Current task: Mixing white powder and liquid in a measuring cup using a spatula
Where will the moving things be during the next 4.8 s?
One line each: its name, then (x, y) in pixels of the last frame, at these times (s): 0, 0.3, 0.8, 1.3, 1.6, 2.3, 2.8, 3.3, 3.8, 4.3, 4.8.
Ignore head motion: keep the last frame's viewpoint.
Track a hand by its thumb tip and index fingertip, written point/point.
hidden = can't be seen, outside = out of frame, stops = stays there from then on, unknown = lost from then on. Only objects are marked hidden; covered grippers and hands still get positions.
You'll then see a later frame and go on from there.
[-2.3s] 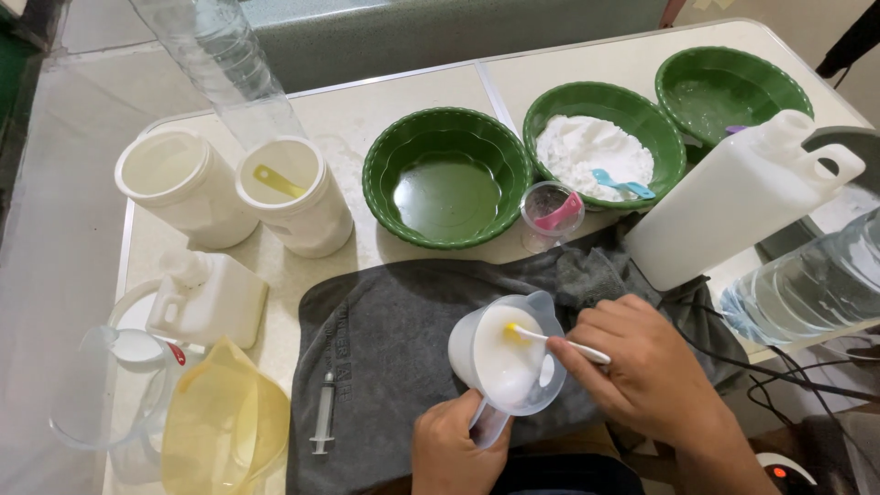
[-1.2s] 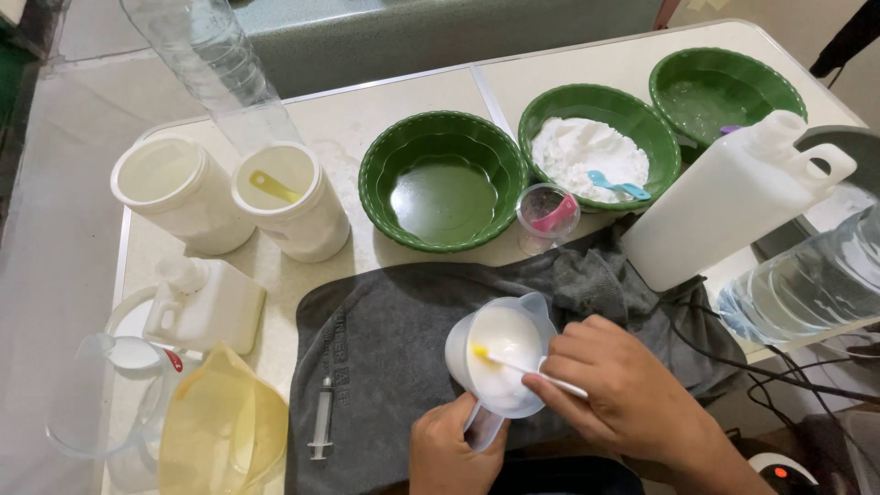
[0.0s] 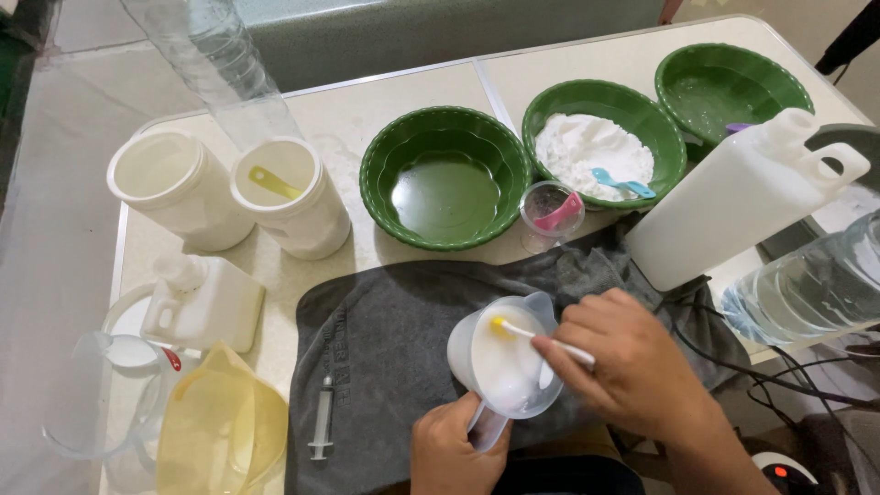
yellow spatula with white handle: (529, 336) (540, 335) (526, 384) (537, 340) (542, 340) (532, 347) (534, 374) (527, 353) (539, 372) (526, 357) (540, 373)
right hand: (535, 356)/(561, 369) (545, 346)/(573, 364) (537, 382)/(561, 396) (542, 361)/(565, 372) (547, 357)/(568, 368) (540, 369)/(565, 380) (546, 372)/(578, 391) (537, 371)/(562, 383) (549, 370)/(585, 392) (538, 376)/(570, 390) (549, 374)/(585, 392)

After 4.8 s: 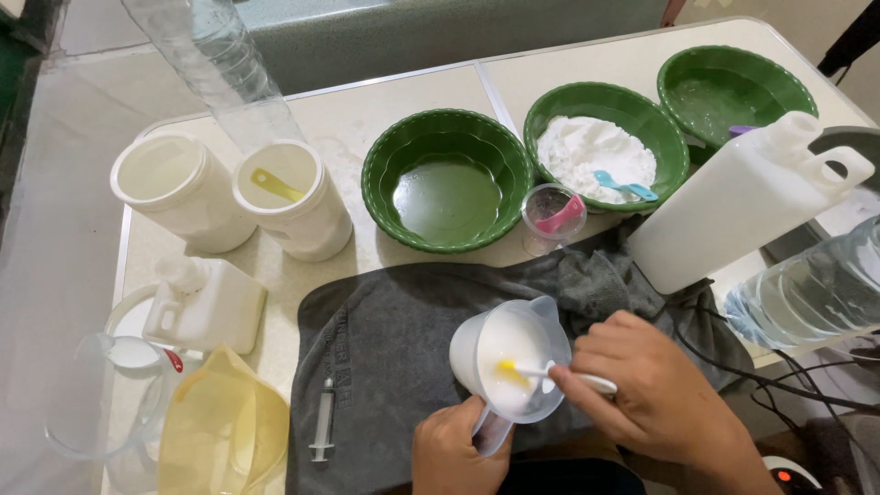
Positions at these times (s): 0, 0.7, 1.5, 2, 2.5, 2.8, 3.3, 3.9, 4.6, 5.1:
yellow spatula with white handle: (542, 374) (542, 370) (527, 362) (535, 387) (525, 366) (528, 360) (543, 376) (525, 394) (532, 393) (523, 353)
right hand: (550, 375)/(586, 394) (551, 375)/(588, 394) (536, 382)/(570, 395) (544, 385)/(577, 404) (536, 382)/(569, 395) (539, 377)/(574, 391) (553, 376)/(588, 395) (535, 396)/(571, 410) (540, 396)/(575, 412) (530, 373)/(562, 383)

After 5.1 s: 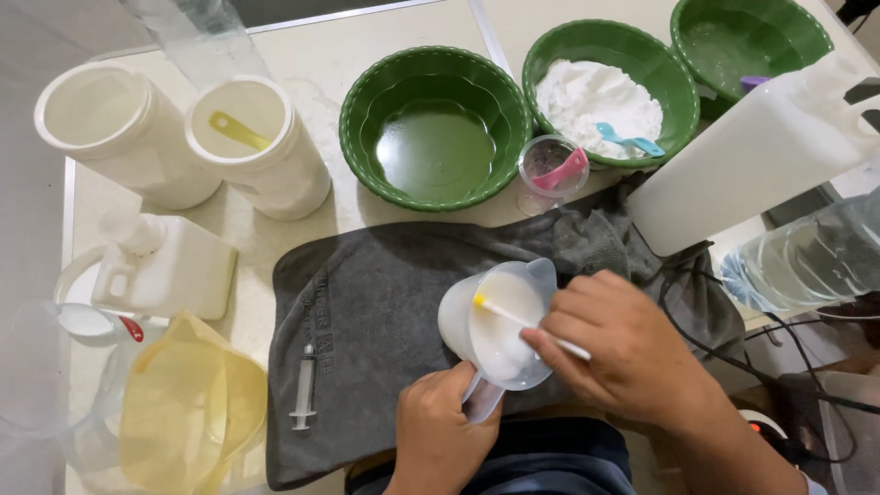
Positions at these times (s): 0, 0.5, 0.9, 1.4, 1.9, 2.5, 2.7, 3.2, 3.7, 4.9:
clear measuring cup with white mixture: (498, 325) (503, 327) (502, 324) (503, 325) (498, 321) (501, 323) (501, 325) (503, 328) (502, 331) (477, 315)
yellow spatula with white handle: (520, 320) (534, 350) (538, 315) (554, 328) (606, 329) (574, 325) (519, 339) (535, 332) (525, 344) (516, 324)
left hand: (490, 380)/(469, 407) (490, 382)/(471, 406) (490, 382)/(466, 409) (487, 382)/(464, 411) (489, 381)/(460, 406) (490, 381)/(461, 408) (490, 382)/(468, 406) (490, 381)/(469, 408) (486, 386)/(464, 416) (477, 361)/(426, 395)
right hand: (527, 342)/(560, 352) (545, 351)/(571, 361) (554, 328)/(568, 334) (592, 309)/(593, 352) (666, 342)/(655, 358) (598, 328)/(619, 350) (529, 353)/(547, 358) (546, 331)/(578, 353) (532, 356)/(561, 364) (533, 344)/(548, 340)

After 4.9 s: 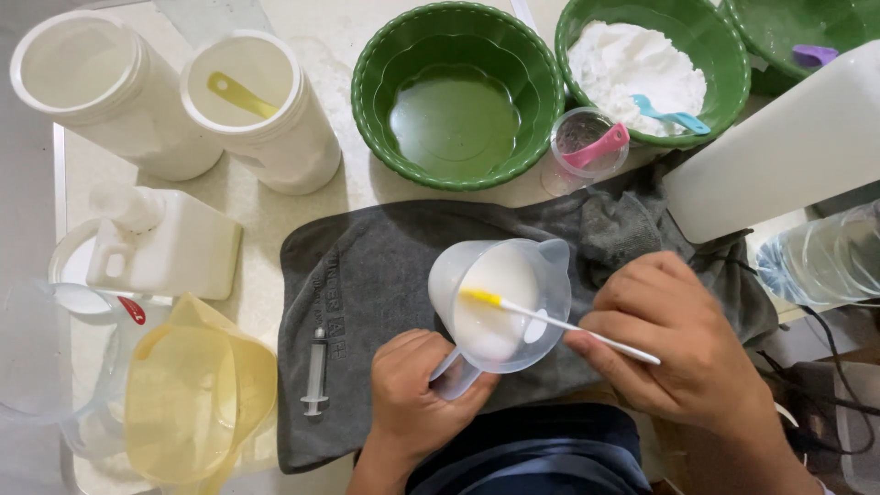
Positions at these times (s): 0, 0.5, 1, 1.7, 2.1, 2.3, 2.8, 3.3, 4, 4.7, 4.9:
yellow spatula with white handle: (545, 319) (534, 316) (548, 312) (622, 330) (577, 311) (540, 319) (555, 347) (577, 314) (571, 307) (668, 316) (678, 334)
left hand: (497, 354)/(443, 388) (498, 360)/(445, 388) (489, 356)/(435, 405) (494, 371)/(439, 405) (498, 369)/(436, 405) (517, 370)/(461, 406) (520, 366)/(463, 403) (515, 360)/(467, 407) (514, 353)/(468, 402) (518, 365)/(457, 399) (518, 363)/(457, 400)
right hand: (564, 341)/(579, 337) (545, 339)/(564, 331) (573, 298)/(578, 348) (691, 333)/(659, 369) (603, 326)/(614, 342) (549, 344)/(565, 341) (573, 357)/(593, 357) (606, 318)/(613, 343) (592, 305)/(602, 341) (747, 323)/(708, 358) (783, 355)/(720, 379)

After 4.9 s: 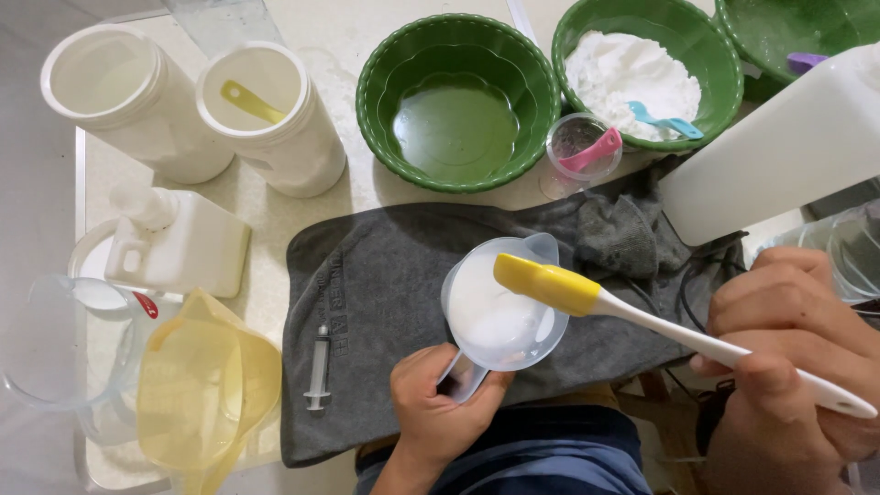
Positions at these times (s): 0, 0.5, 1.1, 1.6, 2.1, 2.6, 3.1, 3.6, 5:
yellow spatula with white handle: (660, 326) (592, 318) (528, 324) (539, 340) (547, 318) (556, 325) (549, 308) (561, 308) (675, 347)
right hand: (754, 342)/(702, 370) (620, 336)/(638, 348) (533, 348)/(564, 346) (546, 353)/(573, 348) (583, 307)/(575, 356) (586, 339)/(597, 358) (549, 326)/(573, 338) (575, 315)/(596, 338) (791, 408)/(716, 396)

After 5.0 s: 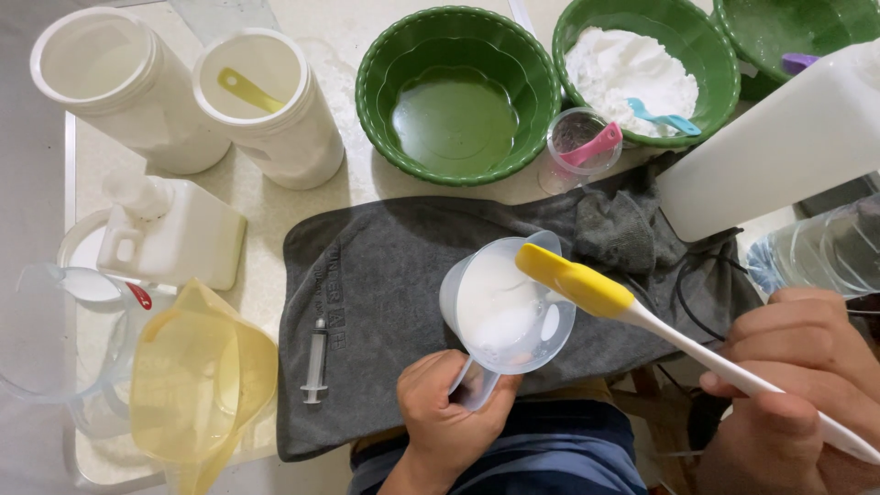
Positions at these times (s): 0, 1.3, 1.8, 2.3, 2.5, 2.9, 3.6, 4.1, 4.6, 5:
yellow spatula with white handle: (675, 338) (558, 309) (548, 350) (550, 350) (555, 303) (560, 305) (569, 336) (564, 303) (540, 346) (552, 356)
left hand: (519, 359)/(455, 402) (532, 365)/(478, 402) (523, 361)/(474, 399) stops
right hand: (791, 397)/(714, 387) (564, 334)/(584, 344) (561, 356)/(589, 365) (565, 356)/(592, 365) (566, 325)/(585, 329) (572, 329)/(592, 336) (592, 345)/(601, 338) (580, 328)/(586, 311) (563, 357)/(571, 342) (571, 372)/(583, 354)

